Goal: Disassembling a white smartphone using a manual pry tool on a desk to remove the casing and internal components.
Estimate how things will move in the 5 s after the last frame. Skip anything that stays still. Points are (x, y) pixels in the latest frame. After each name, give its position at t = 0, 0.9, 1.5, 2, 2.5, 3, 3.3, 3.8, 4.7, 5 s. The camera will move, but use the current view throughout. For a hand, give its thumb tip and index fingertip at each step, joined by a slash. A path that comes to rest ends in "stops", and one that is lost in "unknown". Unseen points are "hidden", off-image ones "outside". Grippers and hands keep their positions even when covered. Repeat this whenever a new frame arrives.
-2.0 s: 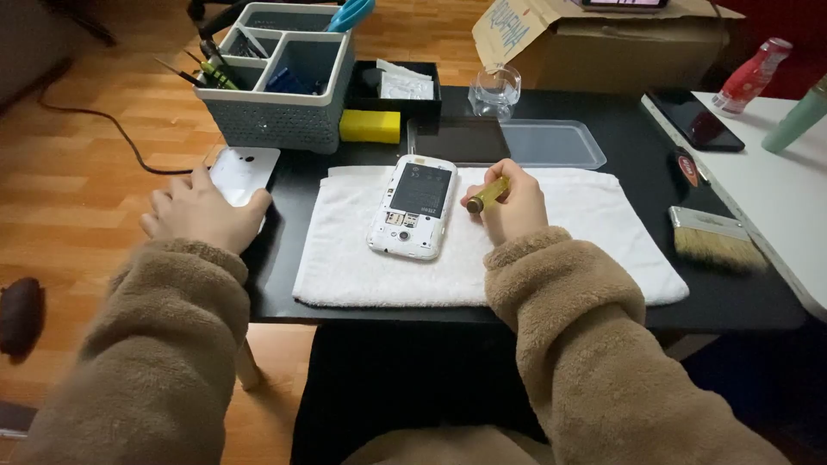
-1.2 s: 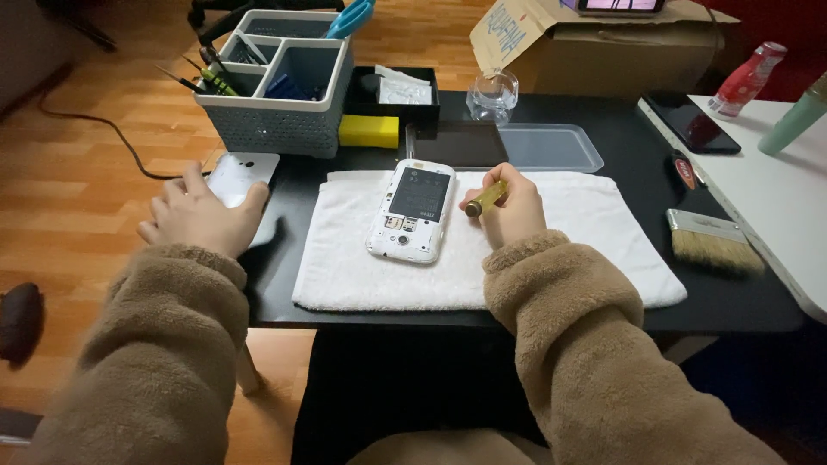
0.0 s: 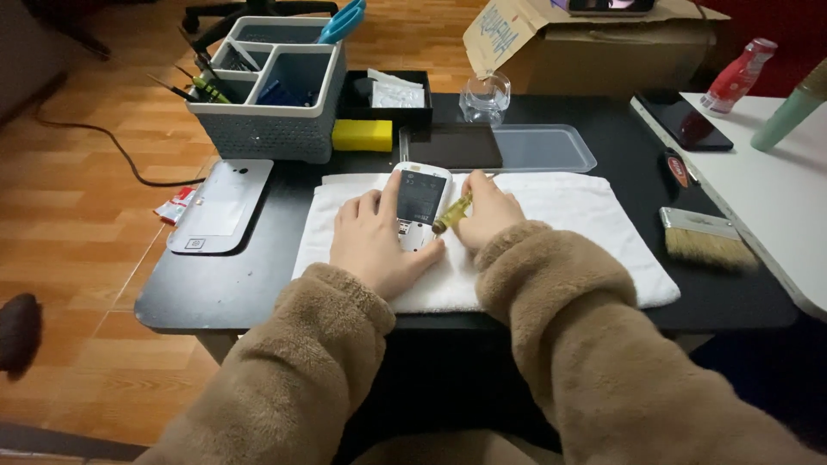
white smartphone: (415, 213) (437, 216) (456, 212) stops
yellow-handled screwdriver: (456, 211) (539, 187) (568, 181) (587, 173) (570, 184) (581, 174) (577, 177) (573, 175) (582, 177) (590, 174)
black phone battery: (419, 198) (447, 211) (472, 206) (463, 209) (463, 209) (463, 209) (463, 209) (463, 209) (470, 202) (469, 196)
left hand: (446, 240)/(396, 172) (428, 262)/(430, 150) (481, 217)/(474, 186) (396, 161)/(415, 162) (387, 142)/(430, 166) (378, 141)/(429, 166) (385, 141)/(431, 168) (462, 199)/(451, 188) (489, 223)/(453, 189) (492, 217)/(457, 183)
right hand: (455, 220)/(464, 204) (502, 179)/(518, 176) (536, 157)/(534, 171) (574, 140)/(538, 175) (532, 156)/(542, 166) (580, 140)/(551, 184) (565, 147)/(549, 181) (552, 148)/(543, 185) (583, 144)/(559, 182) (596, 141)/(566, 174)

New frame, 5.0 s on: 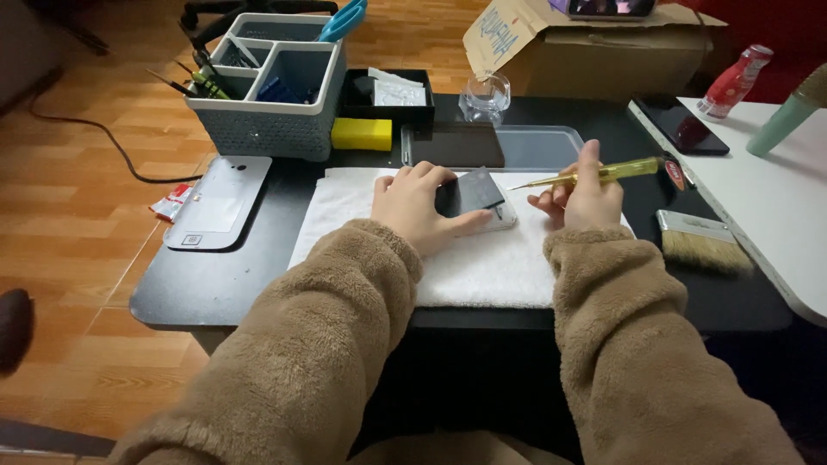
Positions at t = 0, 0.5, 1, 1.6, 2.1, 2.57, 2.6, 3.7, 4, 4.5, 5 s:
black phone battery: (468, 194) (386, 153) (387, 172) (254, 139) (182, 174) (203, 172) (203, 172) (217, 195) (221, 202) stops
left hand: (491, 215)/(456, 181) (375, 143)/(357, 117) (366, 145)/(359, 148) (216, 122)/(233, 132) (125, 151)/(149, 153) (158, 154)/(178, 144) (158, 150)/(171, 143) (268, 179)/(210, 148) (426, 255)/(395, 160) (426, 232)/(405, 129) (441, 243)/(423, 171)
right hand: (595, 141)/(565, 174) (594, 142)/(564, 173) (592, 143)/(560, 172) (590, 141)/(560, 172) (582, 144)/(563, 172) (579, 145)/(562, 173) (580, 144)/(562, 173) (575, 144)/(561, 168) (544, 165)/(556, 161) (554, 174)/(561, 162) (600, 151)/(586, 171)

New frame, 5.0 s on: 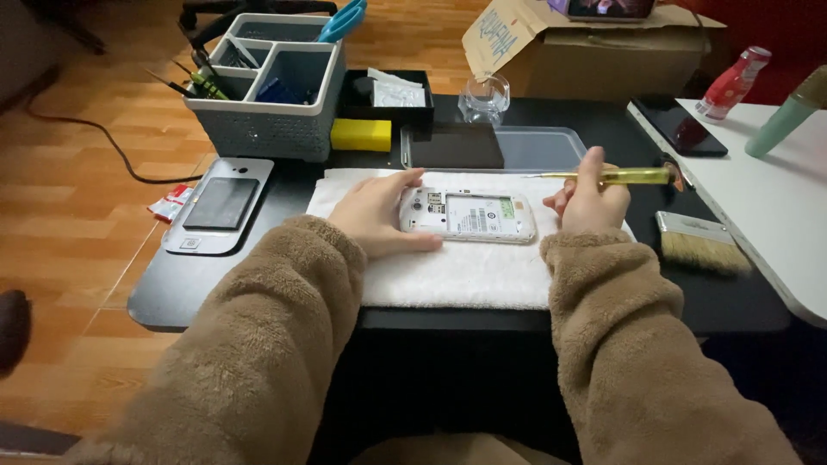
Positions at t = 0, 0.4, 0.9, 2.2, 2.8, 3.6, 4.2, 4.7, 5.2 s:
white smartphone: (467, 216) (464, 199) (463, 186) (458, 186) stops
yellow-handled screwdriver: (602, 176) (598, 179) (611, 172) (542, 114) (547, 119) (540, 132) (540, 129) (542, 127) (551, 150)
left hand: (441, 244)/(423, 172) (444, 224)/(426, 171) (423, 204)/(424, 184) (436, 196)/(436, 188) (433, 196)/(436, 187) (430, 191)/(432, 191) (450, 148)/(446, 163) (444, 158)/(441, 175) (445, 164)/(444, 181)
right hand: (599, 152)/(585, 172) (559, 166)/(565, 157) (591, 148)/(568, 166) (488, 129)/(493, 140) (490, 128)/(496, 140) (481, 137)/(488, 144) (484, 134)/(486, 147) (480, 134)/(485, 143) (493, 146)/(495, 155)

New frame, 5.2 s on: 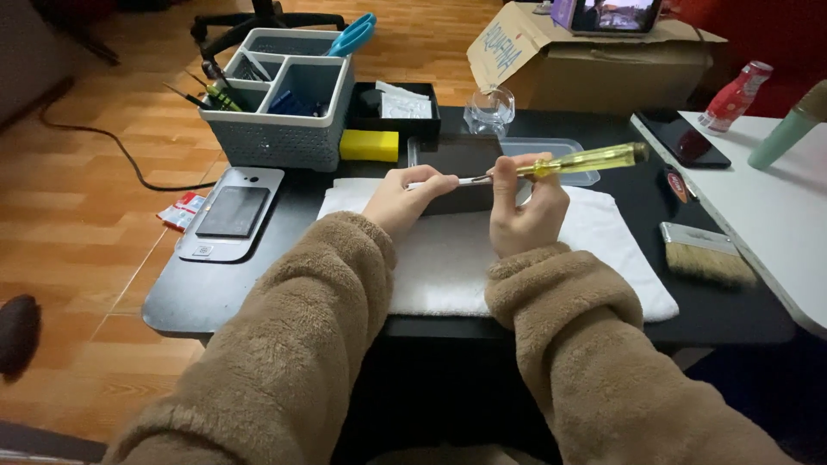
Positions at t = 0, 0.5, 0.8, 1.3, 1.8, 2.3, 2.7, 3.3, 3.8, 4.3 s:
white smartphone: (464, 195) (468, 192) (468, 194) (469, 197) (471, 192) (468, 194) (461, 163) (490, 152) (478, 133) (436, 191)
yellow-handled screwdriver: (560, 164) (588, 163) (580, 169) (577, 137) (562, 131) (561, 114) (623, 184) (594, 158) (605, 133) (579, 180)
left hand: (455, 176)/(453, 192) (458, 174)/(453, 188) (460, 174)/(455, 188) (459, 181)/(454, 193) (457, 180)/(451, 193) (449, 214)/(451, 193) (425, 184)/(413, 176) (475, 152)/(450, 130) (483, 147)/(503, 118) (475, 230)/(461, 159)
right hand: (502, 159)/(504, 167) (533, 156)/(529, 164) (519, 159)/(520, 167) (519, 145)/(519, 154) (503, 146)/(507, 159) (504, 140)/(511, 152) (579, 155)/(576, 153) (549, 117)/(539, 125) (592, 78)/(521, 97) (537, 171)/(543, 165)

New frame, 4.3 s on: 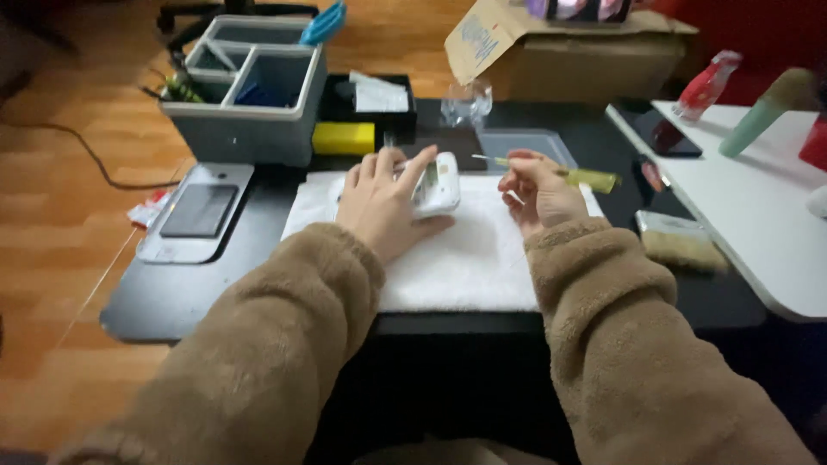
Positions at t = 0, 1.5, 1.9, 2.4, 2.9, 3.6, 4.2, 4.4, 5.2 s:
white smartphone: (408, 185) (404, 203) (404, 201) (405, 201) (404, 206) (417, 186) (421, 177) (424, 176) (417, 189)
yellow-handled screwdriver: (552, 171) (529, 178) (531, 178) (533, 178) (533, 178) (545, 180) (550, 178) (542, 142) (528, 99)
left hand: (448, 224)/(433, 152) (464, 231)/(433, 181) (463, 228)/(434, 181) (461, 224)/(433, 174) (465, 230)/(434, 179) (433, 201)/(428, 179) (428, 188)/(427, 170) (439, 190)/(437, 170) (434, 203)/(430, 177)
right hand: (511, 161)/(516, 156) (507, 147)/(487, 160) (498, 163)/(507, 159) (517, 154)/(509, 171) (509, 142)/(504, 178) (537, 148)/(505, 178) (504, 132)/(483, 165) (466, 145)/(481, 169) (471, 114)/(473, 132)

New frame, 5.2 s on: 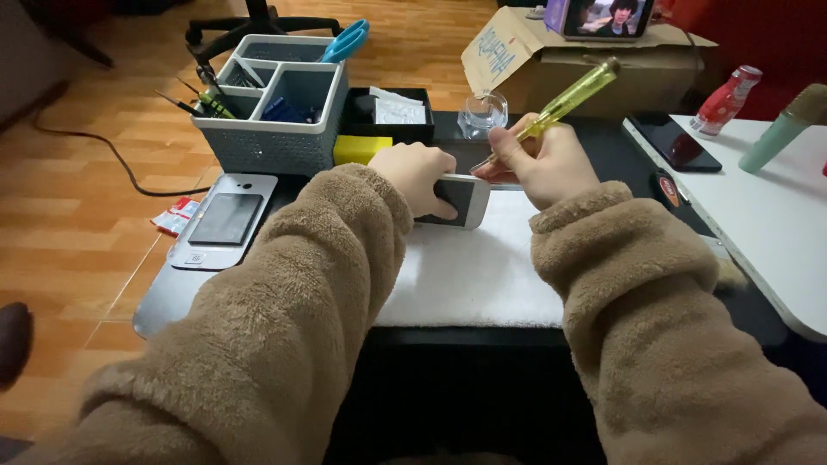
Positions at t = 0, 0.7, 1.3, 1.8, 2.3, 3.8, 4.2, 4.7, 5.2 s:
yellow-handled screwdriver: (547, 115) (541, 117) (541, 116) (529, 107) (518, 96) (533, 112) (532, 110) (527, 131) (531, 122)
right hand: (490, 130)/(492, 146) (481, 130)/(489, 148) (477, 130)/(487, 149) (470, 132)/(487, 151) (465, 132)/(480, 147) (474, 134)/(489, 148) (467, 137)/(484, 149) (469, 145)/(485, 159) (467, 141)/(477, 155)

